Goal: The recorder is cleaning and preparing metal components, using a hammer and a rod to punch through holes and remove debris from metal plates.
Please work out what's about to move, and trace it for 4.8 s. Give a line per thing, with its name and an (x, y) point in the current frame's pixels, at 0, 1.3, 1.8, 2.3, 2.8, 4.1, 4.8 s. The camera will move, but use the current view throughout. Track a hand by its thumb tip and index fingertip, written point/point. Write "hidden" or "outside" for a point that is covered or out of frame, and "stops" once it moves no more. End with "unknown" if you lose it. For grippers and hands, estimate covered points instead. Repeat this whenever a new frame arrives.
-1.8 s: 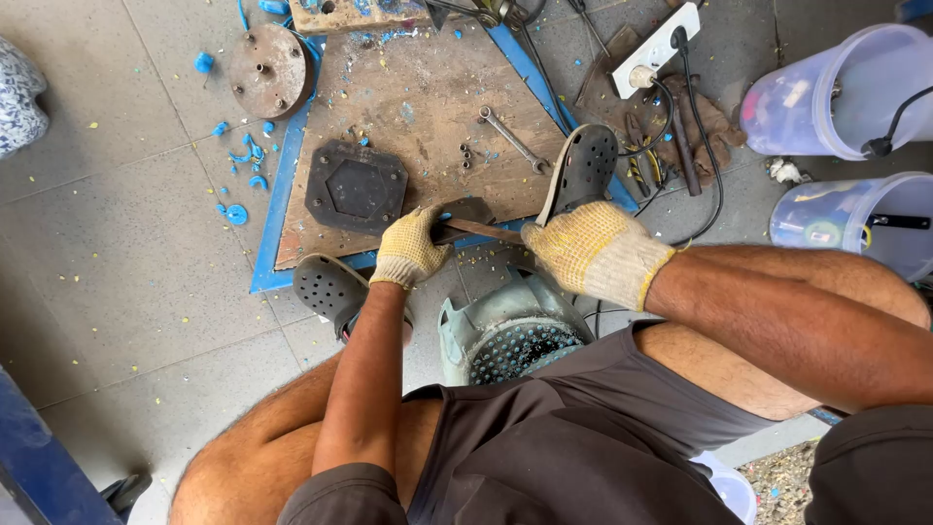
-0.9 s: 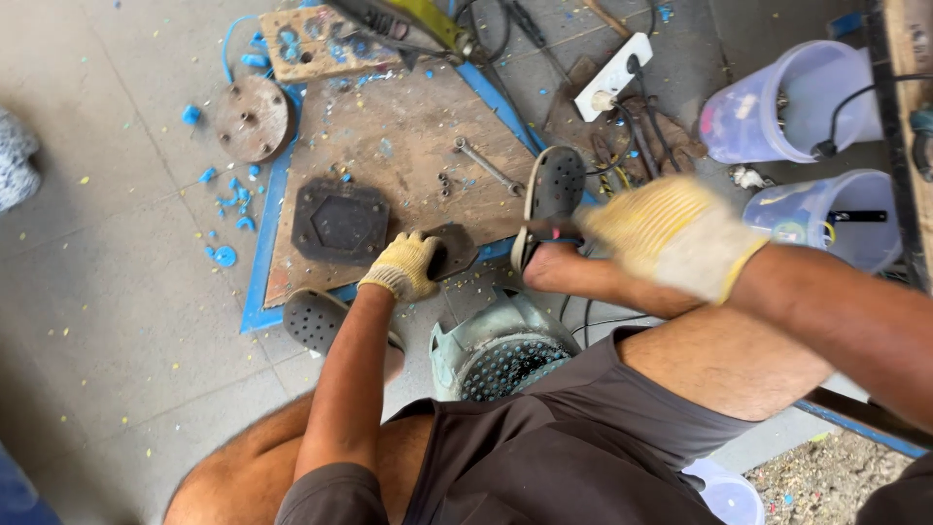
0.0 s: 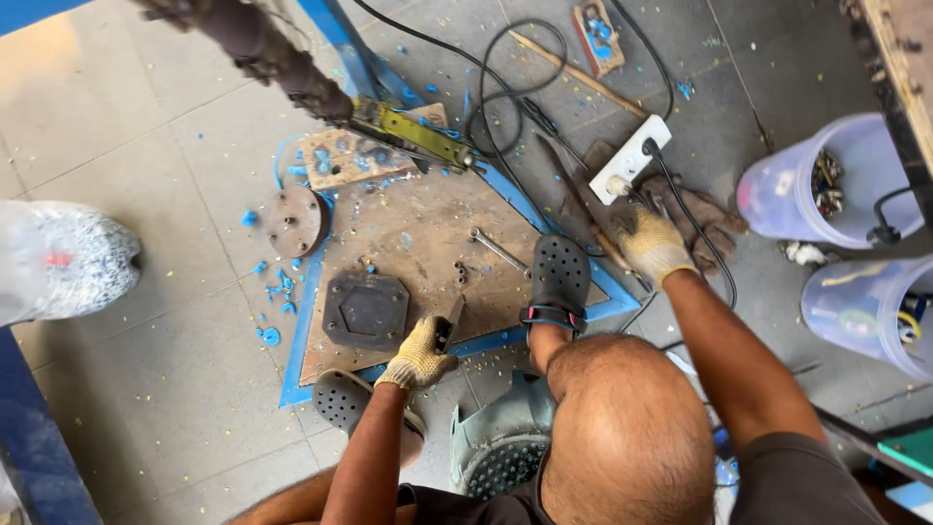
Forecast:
dark octagonal metal plate with centre nozzle: (450, 321) (460, 299) (459, 307) (457, 316) (456, 317) (469, 336) (462, 322)
left hand: (457, 362)/(446, 325) (453, 312)/(445, 311) unknown

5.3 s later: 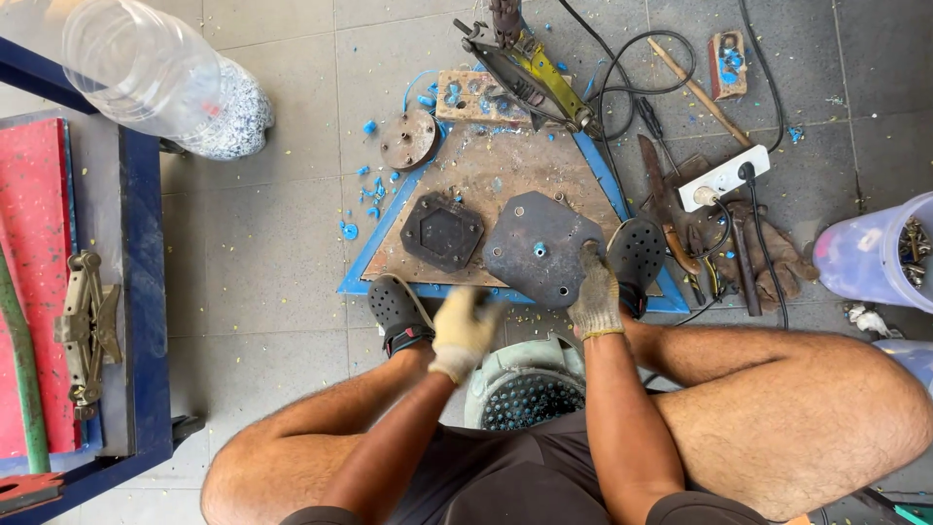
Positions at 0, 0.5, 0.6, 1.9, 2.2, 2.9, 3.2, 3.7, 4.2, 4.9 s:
dark octagonal metal plate with centre nozzle: (541, 249) (490, 277) (486, 284) (509, 290) (497, 291) (516, 284) (517, 282) (499, 281) (493, 270) (472, 274)
left hand: (505, 308)/(491, 295) (464, 278)/(469, 272) (463, 284)/(466, 279) (488, 311)/(462, 297) (506, 294)/(486, 288) (441, 236)/(450, 221) (444, 240)/(439, 233) (498, 296)/(484, 280) (494, 277)/(480, 273) (466, 273)/(458, 273)
right hand: (582, 244)/(572, 235) (539, 242)/(536, 236) (520, 251)/(525, 239) (532, 272)/(533, 273) (518, 277)/(522, 278) (545, 272)/(549, 270) (543, 270)/(548, 270) (524, 274)/(536, 268) (512, 258)/(536, 249) (515, 269)/(519, 268)

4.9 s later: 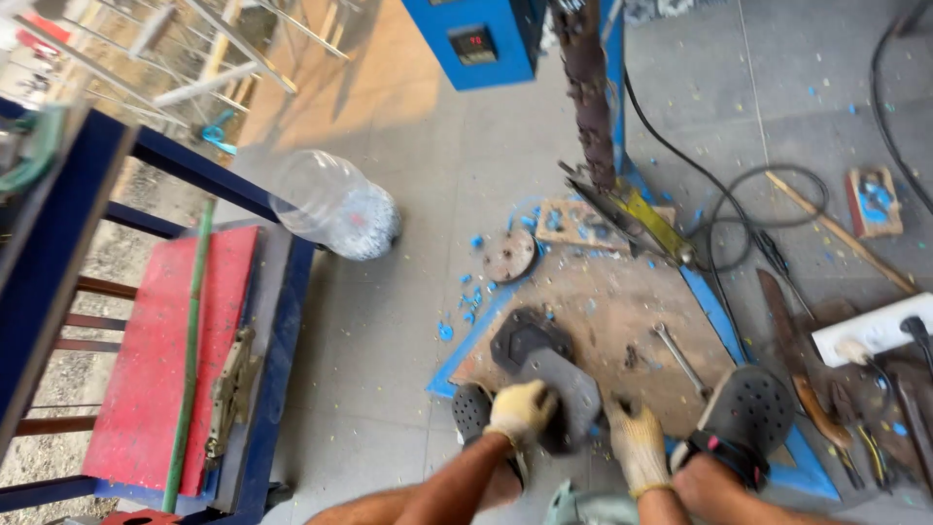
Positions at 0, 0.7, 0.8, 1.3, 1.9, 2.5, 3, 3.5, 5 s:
dark octagonal metal plate with centre nozzle: (561, 397) (540, 357) (543, 357) (545, 352) (537, 347) (534, 350) (550, 365) (571, 384) (577, 387)
left hand: (555, 395)/(546, 393) (542, 359)/(527, 361) (546, 358)/(531, 360) (546, 354)/(532, 356) (546, 354)/(528, 350) (535, 343)/(496, 330) (545, 364)/(511, 367) (552, 392)/(538, 390) (525, 421)/(471, 413)
right hand: (608, 397)/(613, 395) (643, 422)/(643, 423) (642, 423)/(641, 424) (645, 426)/(643, 425) (632, 416)/(630, 425) (635, 421)/(635, 428) (580, 380)/(604, 372) (606, 387)/(626, 383) (678, 398)/(684, 386)

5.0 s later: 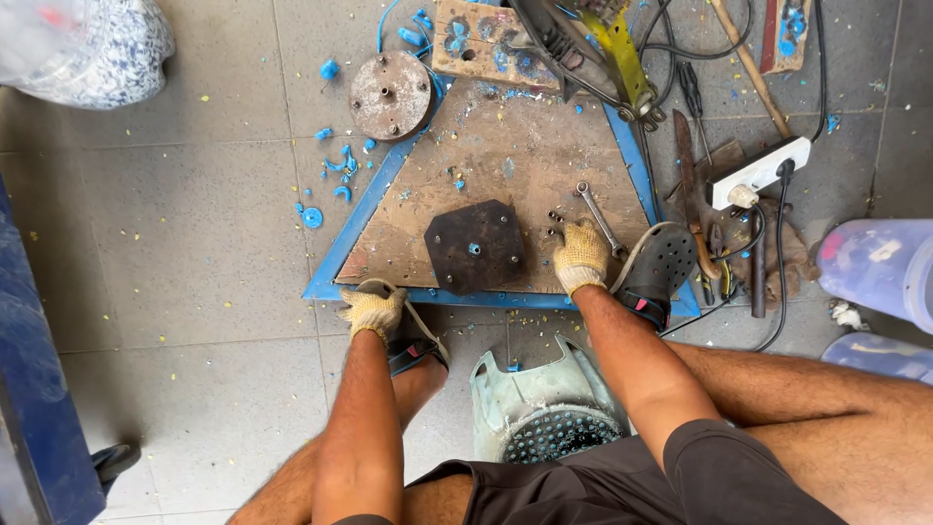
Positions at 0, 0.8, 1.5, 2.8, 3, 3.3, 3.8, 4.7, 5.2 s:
small steel nut: (555, 233) (516, 225) stops
small steel nut: hidden hidden hidden hidden hidden (573, 213) (572, 220) (528, 264) (529, 270)
left hand: (406, 290)/(336, 293) (428, 284)/(361, 288) stops
right hand: (557, 242)/(562, 229) (520, 232)/(524, 220) (516, 234)/(532, 218) (525, 253)/(533, 223) (528, 245)/(537, 223) (566, 214)/(573, 208) (566, 223)/(574, 211) (522, 279)/(534, 265) (521, 273)/(524, 267)

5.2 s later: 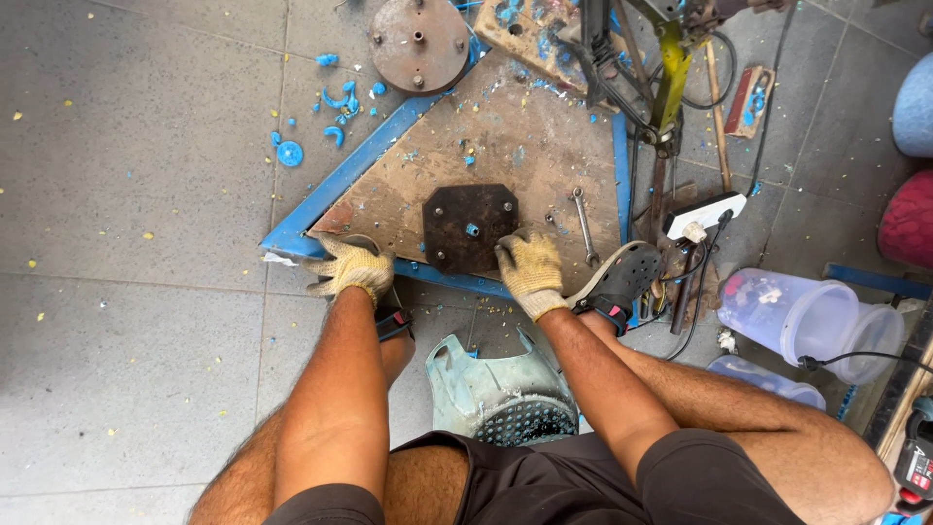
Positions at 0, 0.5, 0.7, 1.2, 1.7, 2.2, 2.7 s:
right hand: (498, 251)/(500, 245) (511, 251)/(515, 247) (511, 249)/(516, 245) (506, 252)/(508, 241) (506, 254)/(506, 241) (500, 257)/(516, 245) (502, 269)/(523, 258)

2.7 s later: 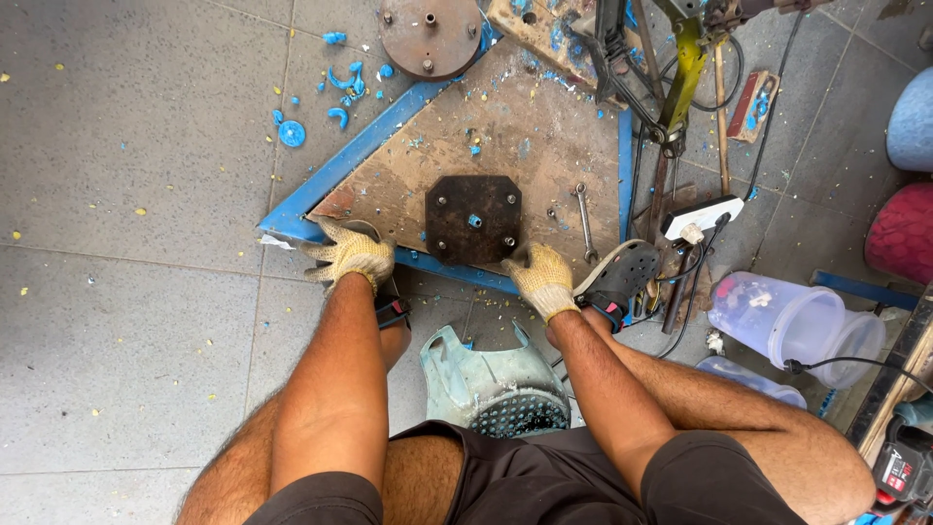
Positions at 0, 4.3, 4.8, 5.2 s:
left hand: (397, 239)/(316, 221) (385, 220)/(334, 216) (382, 241)/(297, 228) (381, 243)/(290, 227)

